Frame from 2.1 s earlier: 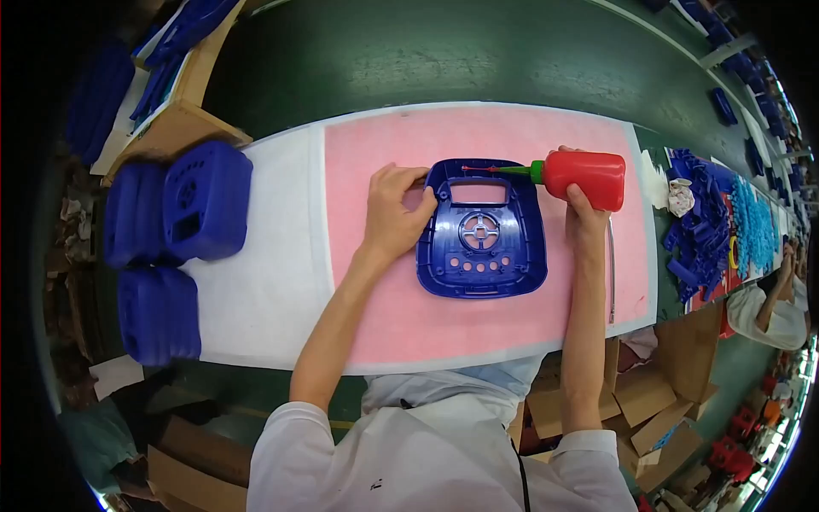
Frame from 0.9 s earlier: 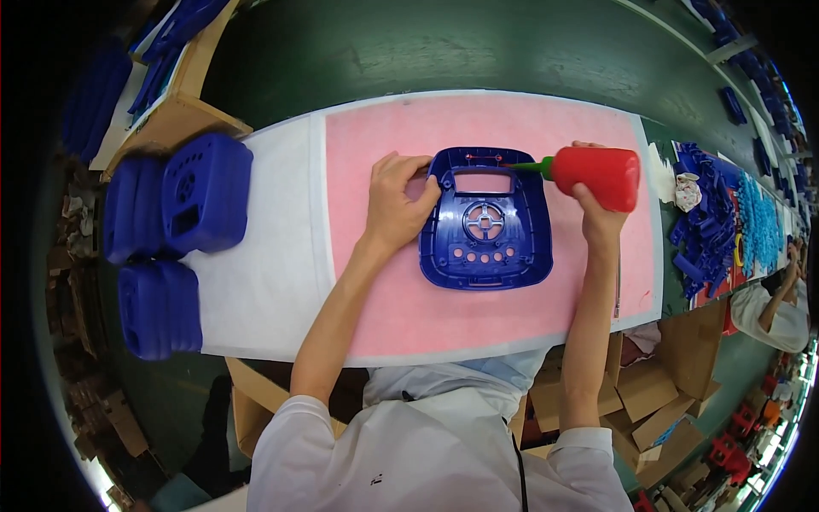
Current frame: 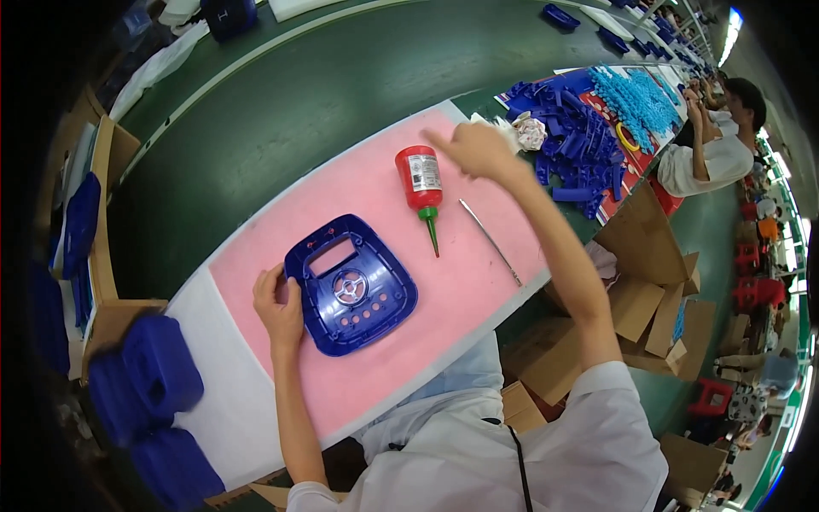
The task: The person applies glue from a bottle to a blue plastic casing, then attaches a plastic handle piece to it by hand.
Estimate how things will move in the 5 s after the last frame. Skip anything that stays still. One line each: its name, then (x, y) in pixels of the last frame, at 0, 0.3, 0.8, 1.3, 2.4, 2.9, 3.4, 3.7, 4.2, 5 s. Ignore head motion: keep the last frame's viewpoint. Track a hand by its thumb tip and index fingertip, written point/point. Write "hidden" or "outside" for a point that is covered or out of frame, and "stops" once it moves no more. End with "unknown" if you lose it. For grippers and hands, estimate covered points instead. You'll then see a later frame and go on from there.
blue plastic casing: (351, 285) (353, 283) (348, 281) (326, 295) (297, 318) (297, 318) (297, 318) (297, 318) (305, 309) (345, 292)
blue plastic handle piece: hidden hidden (548, 73) (303, 219) (280, 301) (282, 321) (296, 230) (298, 235) (304, 246) (337, 211)
left hand: (292, 280)/(286, 266) (292, 279)/(286, 265) (301, 276)/(291, 262) (301, 278)/(294, 268) (270, 278)/(268, 259) (283, 287)/(283, 265) (274, 252)/(269, 238) (285, 254)/(272, 233) (300, 258)/(291, 239) (326, 224)/(320, 218)
right hand: (425, 142)/(461, 159) (545, 96)/(539, 89) (549, 78)/(550, 71) (328, 214)/(310, 214) (308, 292)/(291, 283) (306, 293)/(285, 286) (323, 233)/(309, 222) (328, 230)/(317, 217) (334, 236)/(322, 223) (353, 198)/(343, 189)

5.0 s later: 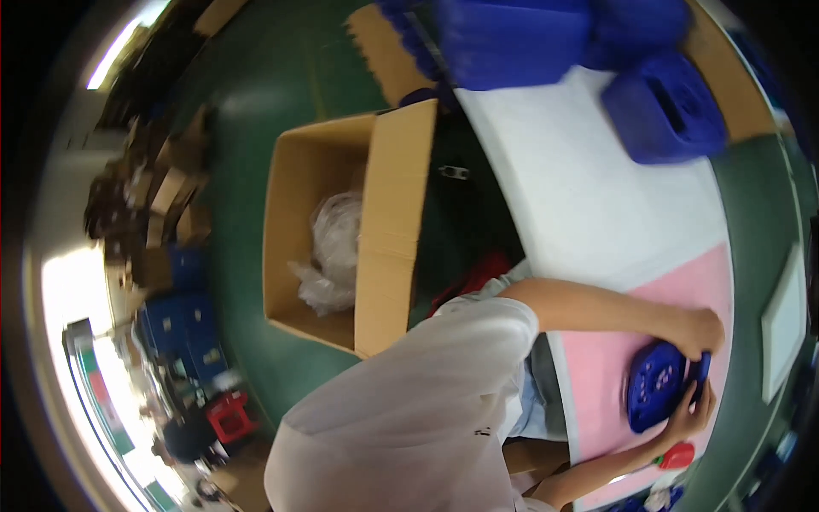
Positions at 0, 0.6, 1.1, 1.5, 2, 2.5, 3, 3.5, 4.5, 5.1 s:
red glue bottle with green nozzle: (677, 456) (677, 456) (677, 456) (677, 456) (677, 456) (677, 456) (677, 456) (677, 456) (680, 433) (701, 413)
blue plastic casing: (662, 381) (677, 387) (675, 387) (673, 386) (672, 385) (670, 382) (668, 377) (689, 349) (791, 349) (791, 349)
blue plastic casing: (682, 100) (682, 100) (682, 100) (682, 100) (682, 100) (682, 100) (682, 100) (682, 100) (719, 327) (663, 354)
blue plastic handle piece: (700, 375) (697, 357) (699, 350) (697, 353) (698, 353) (699, 354) (707, 354) (712, 356) (798, 326) (798, 326)
left hand: (694, 354)/(700, 349) (688, 341)/(700, 337) (688, 333)/(699, 324) (690, 334)/(697, 328) (690, 333)/(696, 329) (690, 335)/(699, 332) (712, 303)/(718, 309) (729, 183)/(732, 196) (764, 257)/(783, 275) (690, 317)/(712, 318)
right hand: (698, 383)/(707, 379) (685, 373)/(697, 370) (688, 369)/(699, 365) (686, 370)/(697, 366) (688, 370)/(698, 367) (686, 372)/(696, 367) (692, 360)/(727, 364) (703, 354)/(709, 352) (688, 421)/(668, 437) (696, 421)/(706, 407)

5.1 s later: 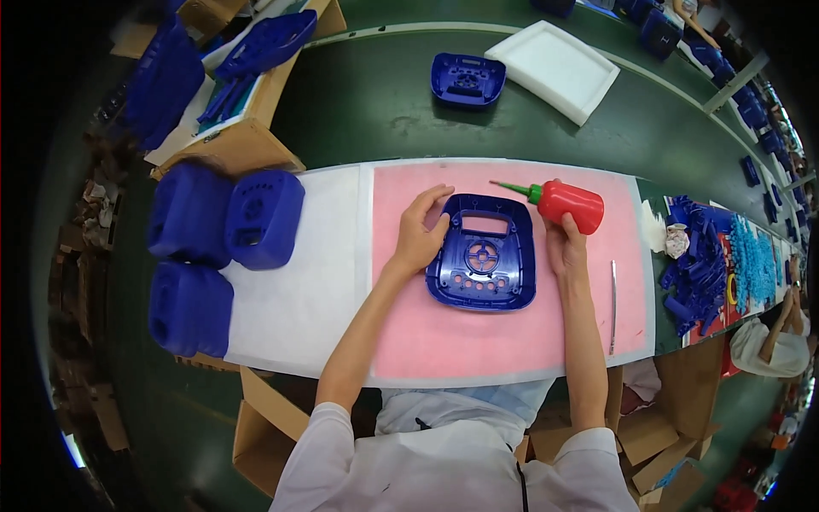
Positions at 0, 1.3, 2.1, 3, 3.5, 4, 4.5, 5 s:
red glue bottle with green nozzle: (568, 205) (547, 214) (564, 220) (567, 222) (566, 224) (550, 203) (603, 178) (588, 237)
blue plastic casing: (481, 255) (488, 253) (487, 254) (486, 253) (485, 255) (486, 255) (485, 254) (474, 270)
left hand: (447, 220)/(454, 192) (449, 215)/(450, 194) (446, 215)/(447, 194) (446, 216)/(446, 195) (445, 216)/(446, 195) (445, 217)/(448, 194) (444, 218)/(448, 194) (431, 229)/(446, 211)
right hand: (575, 213)/(573, 191) (539, 226)/(560, 193) (547, 234)/(574, 200) (547, 233)/(577, 199) (547, 238)/(577, 201) (527, 217)/(555, 179) (586, 186)/(595, 162) (581, 208)/(590, 223)

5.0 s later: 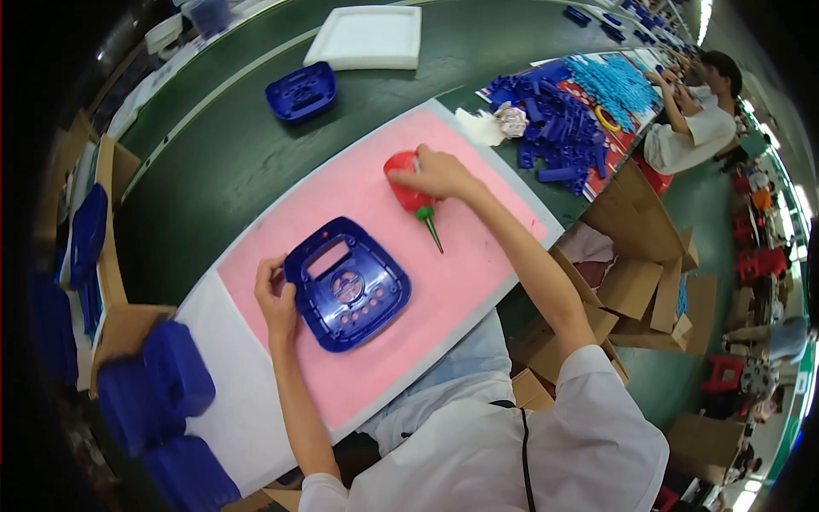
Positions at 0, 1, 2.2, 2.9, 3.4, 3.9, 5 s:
red glue bottle with green nozzle: (411, 184) (434, 181) stops
blue plastic casing: (348, 285) (353, 294) (240, 322) (279, 304) (278, 305) (286, 309) (270, 242)
blue plastic handle piece: hidden (514, 150) (218, 285) (256, 270) (257, 269) (262, 270) (284, 203)
left hand: (287, 283)/(287, 260) (297, 276)/(294, 268) (309, 270)/(295, 251) (319, 272)/(310, 256) (321, 273)/(311, 251) (319, 271)/(309, 257) (187, 411)/(178, 398)
right hand: (392, 164)/(417, 167) (540, 163)/(532, 136) (345, 243)/(328, 218) (347, 251)/(335, 233) (352, 247)/(335, 231) (349, 251)/(323, 223) (322, 179)/(332, 166)

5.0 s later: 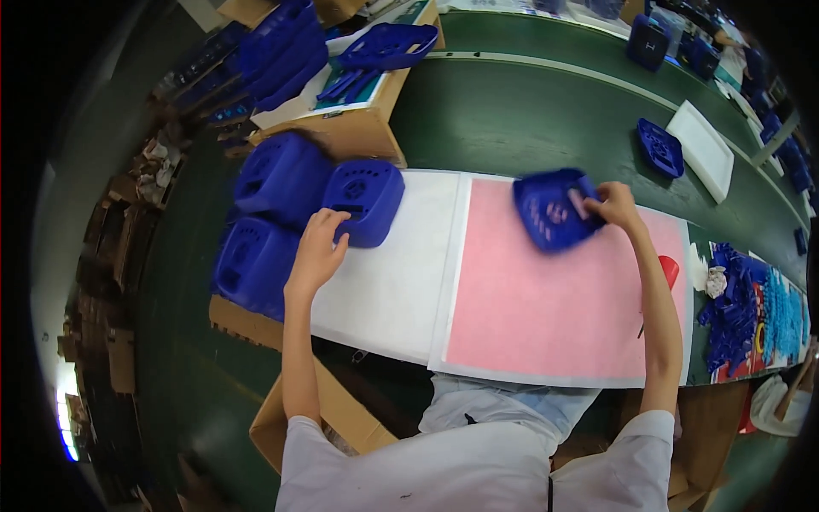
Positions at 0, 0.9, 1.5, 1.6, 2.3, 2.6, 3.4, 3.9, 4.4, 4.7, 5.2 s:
red glue bottle with green nozzle: (667, 273) (658, 281) (659, 248) (648, 248) (616, 250) (616, 249) (616, 251) (609, 254) (653, 258) (640, 256) (635, 257)
blue plastic casing: (558, 211) (602, 149) stops
blue plastic casing: (357, 196) (436, 227) (556, 288) stops
blue plastic handle piece: (591, 201) (612, 168) stops
left hand: (344, 234)/(348, 220) (403, 200)/(417, 169) (534, 242)/(539, 221) (535, 253)/(542, 234) (526, 246)/(522, 247) (526, 245)/(522, 246) (529, 245)/(523, 247) (524, 246)/(519, 251) stops
right hand: (586, 202)/(596, 201) (652, 275)/(667, 291) (659, 247)/(643, 254) (661, 251)/(641, 234) (608, 253)/(621, 234) (607, 253)/(621, 233) (602, 256)/(621, 234) (591, 261)/(614, 235) (664, 259)/(653, 245) (635, 255)/(650, 242) (625, 256)/(646, 243)

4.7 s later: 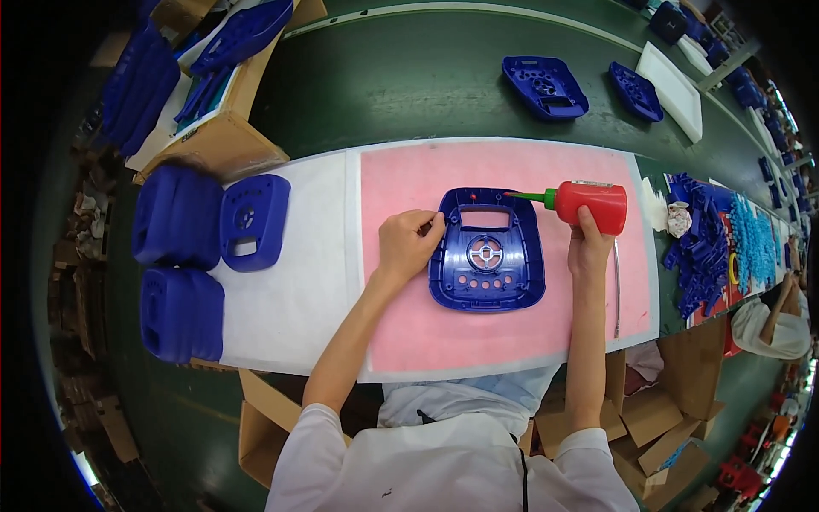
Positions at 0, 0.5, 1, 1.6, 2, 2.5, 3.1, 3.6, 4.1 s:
red glue bottle with green nozzle: (587, 205) (581, 207) (577, 209) (575, 212) (566, 215) (626, 209) (595, 236) (607, 242) (607, 242)
blue plastic handle piece: hidden hidden hidden hidden hidden hidden hidden (669, 258) (671, 234)
right hand: (582, 205)/(598, 186) (569, 208)/(593, 188) (559, 213)/(584, 191) (554, 217)/(580, 191) (539, 223)/(570, 190) (637, 214)/(624, 188) (585, 218)/(609, 230) (666, 257)/(676, 260) (663, 247)/(668, 240)

